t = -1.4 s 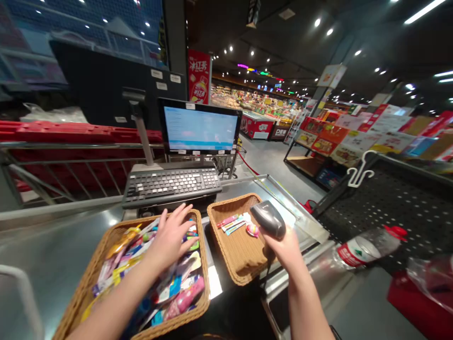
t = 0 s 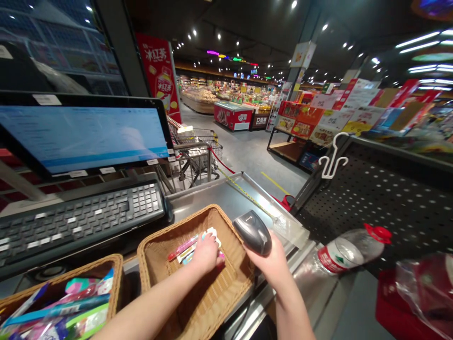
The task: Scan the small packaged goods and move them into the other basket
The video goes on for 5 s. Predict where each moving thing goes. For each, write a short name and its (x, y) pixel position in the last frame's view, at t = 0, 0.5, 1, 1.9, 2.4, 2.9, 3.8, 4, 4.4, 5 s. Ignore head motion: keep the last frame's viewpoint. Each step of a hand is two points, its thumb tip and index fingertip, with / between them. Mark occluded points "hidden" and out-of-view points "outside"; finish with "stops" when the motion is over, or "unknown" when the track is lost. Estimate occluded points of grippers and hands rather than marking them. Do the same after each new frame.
dark gray barcode scanner: (253, 233) (249, 237) (251, 237) (250, 239) (249, 242) (251, 244) (242, 248) (238, 250) (225, 255) (177, 287)
round pink and white packet: (220, 257) (220, 257) (220, 257) (220, 257) (220, 257) (217, 253) (210, 245) (207, 240) (192, 236) (138, 237)
left hand: (221, 256)/(217, 249) (209, 265)/(210, 249) (216, 253)/(214, 247) unknown
right hand: (245, 244)/(246, 232) (242, 248)/(242, 235) (245, 248)/(244, 235) (244, 250)/(242, 240) (244, 254)/(241, 243) (244, 256)/(243, 243) (237, 262)/(233, 250) (232, 263)/(231, 251) (220, 272)/(217, 257) (173, 309)/(167, 288)

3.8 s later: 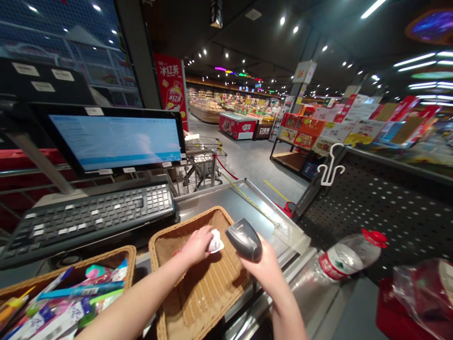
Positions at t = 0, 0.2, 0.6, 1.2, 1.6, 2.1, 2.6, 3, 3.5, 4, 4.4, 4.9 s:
dark gray barcode scanner: (244, 240) (241, 241) (230, 245) (189, 265) (134, 291) (94, 322) (69, 337) outside outside outside outside (141, 287)
round pink and white packet: (214, 244) (207, 240) (183, 240) (106, 249) (1, 277) outside outside outside outside outside outside outside
left hand: (207, 255)/(213, 240) (206, 246)/(210, 236) (194, 237)/(196, 227) (141, 231)/(154, 218) (82, 243)/(101, 225) (34, 262)/(60, 237) (5, 275)/(25, 247) outside outside outside outside (67, 297)/(79, 275)
right hand: (239, 252)/(237, 241) (236, 252)/(234, 242) (224, 259)/(223, 247) (185, 283)/(181, 265) (137, 317)/(123, 288) outside outside outside outside outside outside (129, 313)/(136, 307)

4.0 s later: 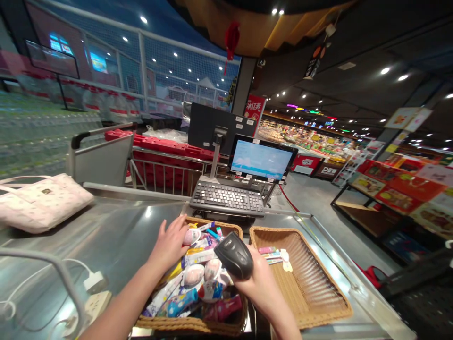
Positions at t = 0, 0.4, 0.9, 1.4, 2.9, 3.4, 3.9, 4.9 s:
dark gray barcode scanner: (234, 256) (238, 253) (299, 247) (358, 260) (356, 260) (352, 261) (356, 258) (336, 248)
small pale pink and yellow packet: (286, 260) (286, 260) (286, 260) (286, 260) (286, 260) (293, 267) (302, 275) (282, 235)
left hand: (184, 242)/(190, 232) (186, 245)/(189, 233) (232, 234)/(232, 225) (292, 251)/(291, 250) (289, 263)/(295, 260) unknown
right hand: (232, 271)/(229, 253) (236, 269)/(234, 254) (296, 258)/(296, 257) (353, 267)/(350, 260) (351, 270)/(346, 251) (349, 271)/(344, 251) (352, 266)/(346, 253) (333, 257)/(329, 248)

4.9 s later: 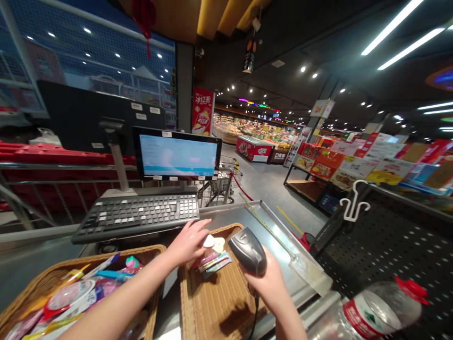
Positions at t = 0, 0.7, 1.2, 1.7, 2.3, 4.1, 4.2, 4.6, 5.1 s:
dark gray barcode scanner: (248, 251) (203, 255) (181, 265) (174, 271) (142, 288) (263, 255) (263, 252) (261, 246) (263, 247)
small pale pink and yellow packet: (214, 243) (157, 234) (134, 236) (124, 235) (93, 265) (101, 291) stops
yellow and brown striped stick packet: (214, 262) (214, 262) (214, 262) (214, 262) (214, 262) (214, 262) (214, 262) (214, 262) (227, 272)
left hand: (201, 247)/(209, 238) (157, 233)/(165, 220) (135, 238)/(145, 222) (123, 240)/(133, 223) (86, 273)/(99, 254) (217, 282)/(226, 266) unknown
right hand: (244, 264)/(242, 253) (197, 274)/(199, 267) (178, 286)/(177, 277) (169, 291)/(170, 284) (136, 312)/(136, 304) (259, 268)/(258, 259) (260, 265)/(258, 256) (258, 257)/(258, 252) (259, 259)/(258, 253)

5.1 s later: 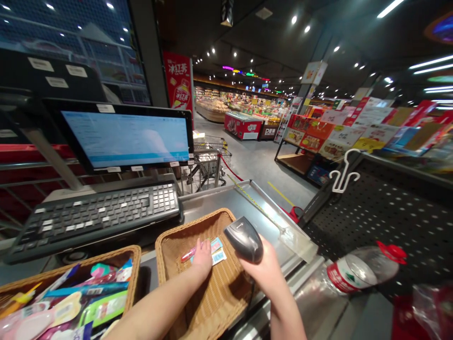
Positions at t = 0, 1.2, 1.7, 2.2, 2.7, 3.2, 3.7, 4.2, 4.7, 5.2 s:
dark gray barcode scanner: (244, 240) (233, 249) (202, 259) (151, 283) (118, 305) (101, 314) (63, 336) outside (154, 293) (250, 259)
yellow and brown striped stick packet: (217, 256) (199, 240) (169, 221) (121, 227) (95, 234) (74, 241) (35, 282) (24, 337) outside outside
left hand: (210, 259)/(215, 249) (187, 246)/(192, 236) (147, 233)/(152, 219) (85, 244)/(94, 225) (53, 253)/(63, 233) (24, 265)/(37, 243) outside outside (105, 298)/(115, 267) (195, 278)/(208, 253)
right hand: (239, 255)/(239, 248) (227, 266)/(227, 256) (193, 280)/(196, 264) (144, 311)/(146, 289) (106, 339)/(113, 315) outside/(96, 327) outside outside (133, 327)/(151, 313) (240, 274)/(242, 267)

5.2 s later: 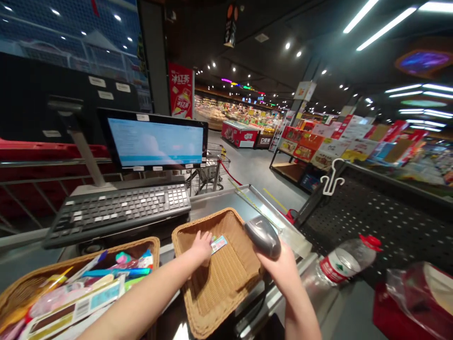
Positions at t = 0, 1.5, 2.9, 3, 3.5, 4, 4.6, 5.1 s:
dark gray barcode scanner: (263, 237) (263, 227) (196, 239) (186, 243) (163, 260) (153, 270) (147, 276) (138, 278)
teal striped stick packet: (218, 245) (225, 243) (165, 216) (157, 214) (135, 213) (126, 215) (111, 241) (102, 276)
left hand: (206, 268)/(216, 247) (215, 250)/(219, 241) (133, 232)/(142, 222) (121, 232)/(131, 220) (87, 238)/(99, 223) (73, 244)/(86, 228) (60, 269)/(74, 254) (56, 304)/(81, 277)
right hand: (256, 247)/(256, 244) (258, 236)/(257, 230) (192, 254)/(194, 245) (183, 259)/(186, 249) (162, 282)/(160, 267) (152, 295)/(148, 284) (144, 299)/(144, 286) (134, 301)/(135, 287)

